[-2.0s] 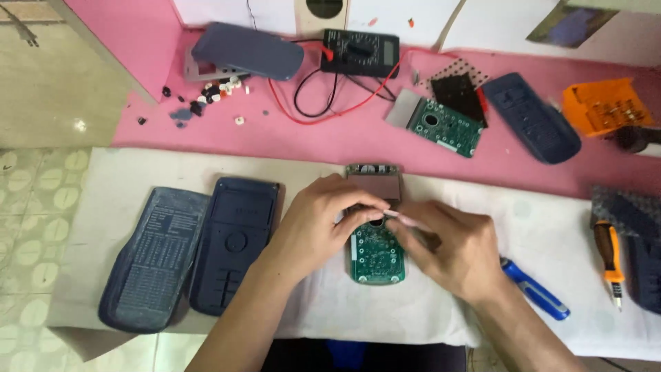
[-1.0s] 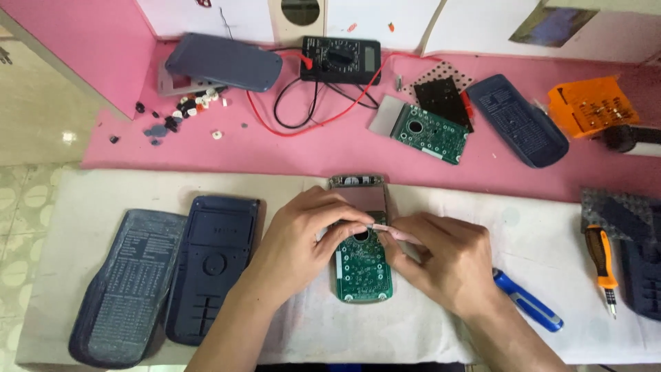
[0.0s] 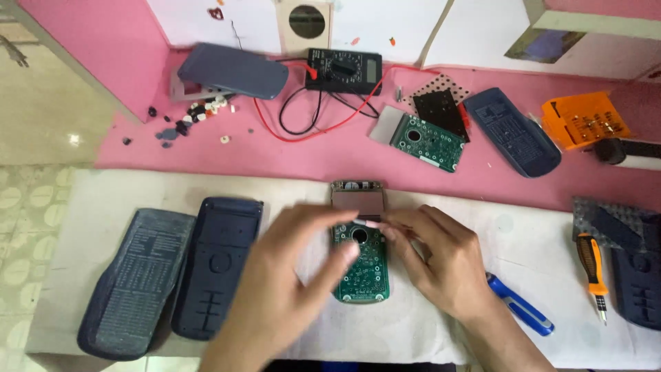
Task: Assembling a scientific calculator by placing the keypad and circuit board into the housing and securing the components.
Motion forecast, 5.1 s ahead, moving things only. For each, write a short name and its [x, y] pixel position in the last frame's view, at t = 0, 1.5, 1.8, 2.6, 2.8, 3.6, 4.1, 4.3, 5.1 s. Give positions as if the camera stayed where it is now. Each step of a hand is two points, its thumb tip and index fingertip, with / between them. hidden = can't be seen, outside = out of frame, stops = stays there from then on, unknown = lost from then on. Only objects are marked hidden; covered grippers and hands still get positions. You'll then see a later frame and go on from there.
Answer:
pink craft knife: [390, 228] [377, 247] [379, 254] [415, 249] [411, 247] [403, 250] [398, 246] [399, 246] [406, 239]
left hand: [354, 247]/[356, 215] [368, 280]/[353, 238] [358, 270]/[354, 244] [358, 266]/[355, 227] [346, 261]/[355, 222] [366, 276]/[352, 214] stops
right hand: [391, 230]/[387, 218] [377, 252]/[373, 239] [372, 259]/[369, 240] [426, 264]/[422, 246] [423, 260]/[418, 244] [417, 263]/[409, 255] [413, 261]/[405, 247] [419, 261]/[410, 250] [425, 254]/[418, 251]

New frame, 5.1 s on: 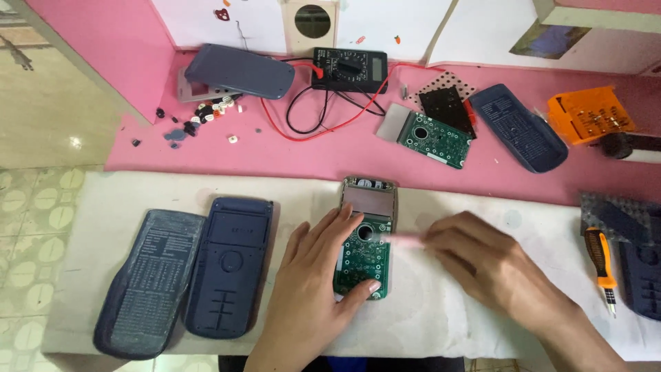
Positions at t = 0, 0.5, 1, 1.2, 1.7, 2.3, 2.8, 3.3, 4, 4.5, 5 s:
pink craft knife: [416, 240] [424, 235] [410, 247] [413, 250] [459, 263] [402, 255] [405, 251] [408, 259] [421, 257] [440, 269] [441, 358]
left hand: [375, 280]/[360, 216] [378, 279]/[353, 211] [387, 280]/[353, 212] [386, 280]/[354, 214] [405, 295]/[365, 224] [369, 289]/[357, 229] [367, 285]/[363, 237] [370, 265]/[380, 249] [383, 261]/[378, 249] [396, 272]/[393, 257] [396, 360]/[403, 349]
right hand: [435, 254]/[428, 252] [445, 248]/[428, 232] [428, 257]/[415, 247] [433, 260]/[422, 252] [466, 284]/[468, 255] [414, 264]/[402, 242] [416, 259]/[403, 235] [423, 264]/[405, 248] [424, 260]/[401, 248] [432, 274]/[424, 250] [454, 368]/[431, 338]

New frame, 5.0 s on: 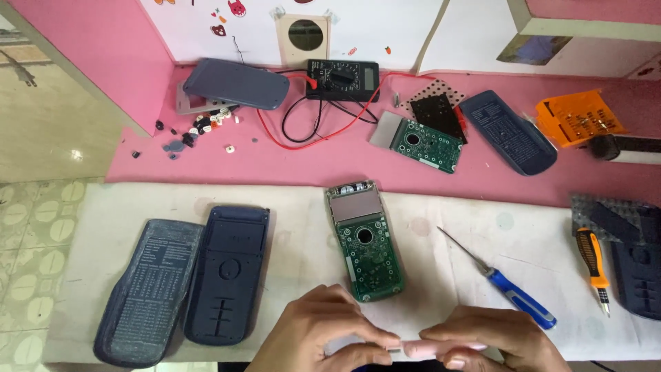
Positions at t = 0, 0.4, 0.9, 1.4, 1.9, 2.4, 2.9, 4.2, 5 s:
pink craft knife: [434, 348] [522, 239] [510, 251] stops
blue-handled screwdriver: [502, 282] [502, 282] [495, 277] [465, 232] [429, 225] [445, 220] [448, 224] [449, 222] [442, 225]
left hand: [391, 352]/[397, 342] [373, 303]/[356, 247] [368, 292]/[365, 233] [372, 287]/[353, 225] [373, 285]/[349, 226] [379, 280]/[352, 226] [380, 282]/[353, 224] [380, 281]/[353, 224] [388, 295]/[324, 204]
right hand: [448, 361]/[426, 333] [523, 243]/[520, 233] [512, 299]/[505, 273] [530, 266]/[501, 237] [431, 237]/[422, 223] [428, 218]/[446, 224] [423, 220]/[444, 227] [427, 217]/[445, 223] [418, 227]/[435, 228]

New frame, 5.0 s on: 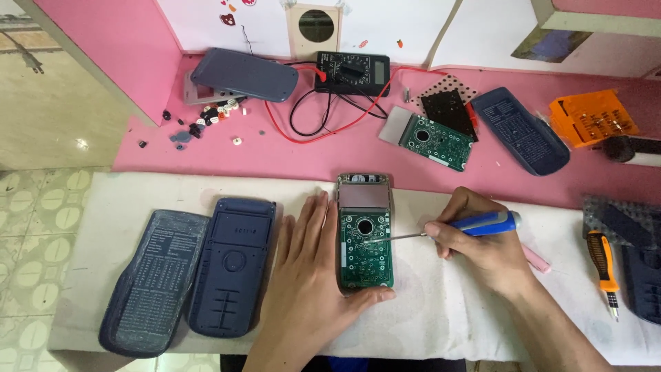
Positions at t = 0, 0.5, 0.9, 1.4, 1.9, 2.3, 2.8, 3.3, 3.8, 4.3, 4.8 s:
blue-handled screwdriver: [460, 227] [445, 231] [443, 230] [447, 223] [437, 212] [437, 213] [437, 214] [434, 214] [436, 216] [468, 193] [464, 191]
left hand: [394, 295]/[331, 200] [391, 288]/[337, 201] [389, 287]/[340, 203] [388, 284]/[342, 205] [385, 283]/[339, 205] [385, 283]/[338, 204] [386, 282]/[340, 204] [386, 282]/[340, 204] [385, 282]/[340, 204] [387, 284]/[341, 206] [385, 296]/[341, 225]
right hand: [427, 227]/[444, 228] [419, 242]/[435, 229] [418, 242]/[429, 228] [437, 233]/[438, 220] [417, 205]/[427, 211] [417, 204]/[426, 212] [415, 207]/[426, 215] [415, 205]/[425, 214] [414, 208]/[425, 219] [464, 187]/[456, 182] [449, 189]/[434, 172]

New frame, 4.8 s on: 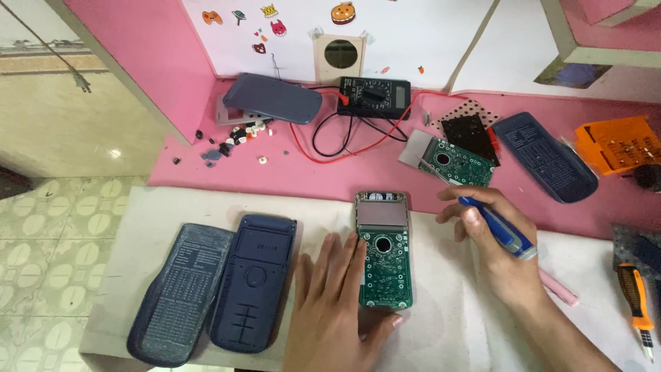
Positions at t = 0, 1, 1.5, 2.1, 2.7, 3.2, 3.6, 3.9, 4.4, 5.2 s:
open calculator body with green circuit board: [383, 250] [381, 256] [379, 260] [377, 270] [374, 293] stops
blue-handled screwdriver: [483, 214] [434, 218] [427, 224] [421, 237] [486, 215] [506, 207] [499, 211] [495, 211] [482, 218] [490, 218]
dark blue calculator back cover: [253, 282] [258, 282] [272, 293] [306, 304] [279, 313] [370, 278] [378, 272] [379, 278] [353, 278] [374, 266]
left hand: [401, 315]/[360, 242] [255, 318]/[255, 296] [226, 332]/[232, 315] [270, 350]/[265, 309] [257, 332]/[302, 296] [389, 329]/[323, 246] [399, 309]/[337, 247] [396, 305]/[338, 249] [412, 352]/[351, 253] [333, 276]/[386, 250]
right hand: [468, 212]/[453, 194] [410, 228]/[409, 213] [404, 236]/[403, 218] [399, 249]/[403, 227] [474, 224]/[457, 201] [525, 215]/[479, 186] [509, 212]/[465, 189] [505, 212]/[463, 188] [458, 211]/[449, 192] [468, 208]/[457, 191]

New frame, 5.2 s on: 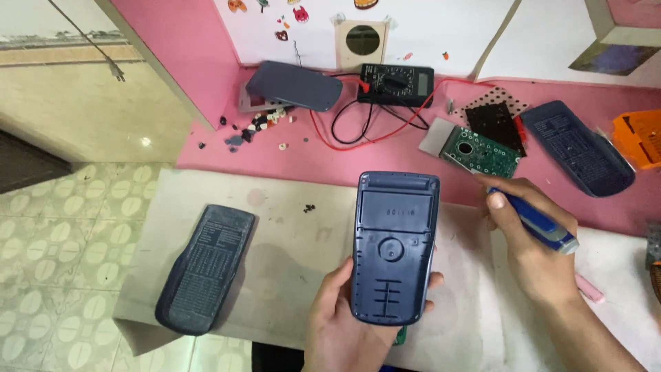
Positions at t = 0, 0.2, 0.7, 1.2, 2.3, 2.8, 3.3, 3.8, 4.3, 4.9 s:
blue-handled screwdriver: [515, 207] [516, 203] [515, 200] [518, 205] [479, 225] [464, 234] stops
dark blue calculator back cover: [393, 248] [389, 243] [385, 243] [358, 268] [389, 263] [396, 267] stops
left hand: [350, 258]/[404, 236] [347, 258]/[400, 237] [343, 256]/[399, 234] [361, 315]/[352, 242] [404, 291]/[360, 235] [415, 295]/[373, 239] [422, 313]/[376, 246] [422, 327]/[388, 262] [424, 314]/[388, 263] [427, 297]/[412, 235]
right hand: [492, 196]/[481, 179] [494, 192]/[482, 177] [501, 190]/[483, 175] [503, 192]/[481, 177] [456, 227]/[446, 206] [479, 227]/[444, 218] [434, 240]/[430, 213] [429, 243]/[427, 217] stops

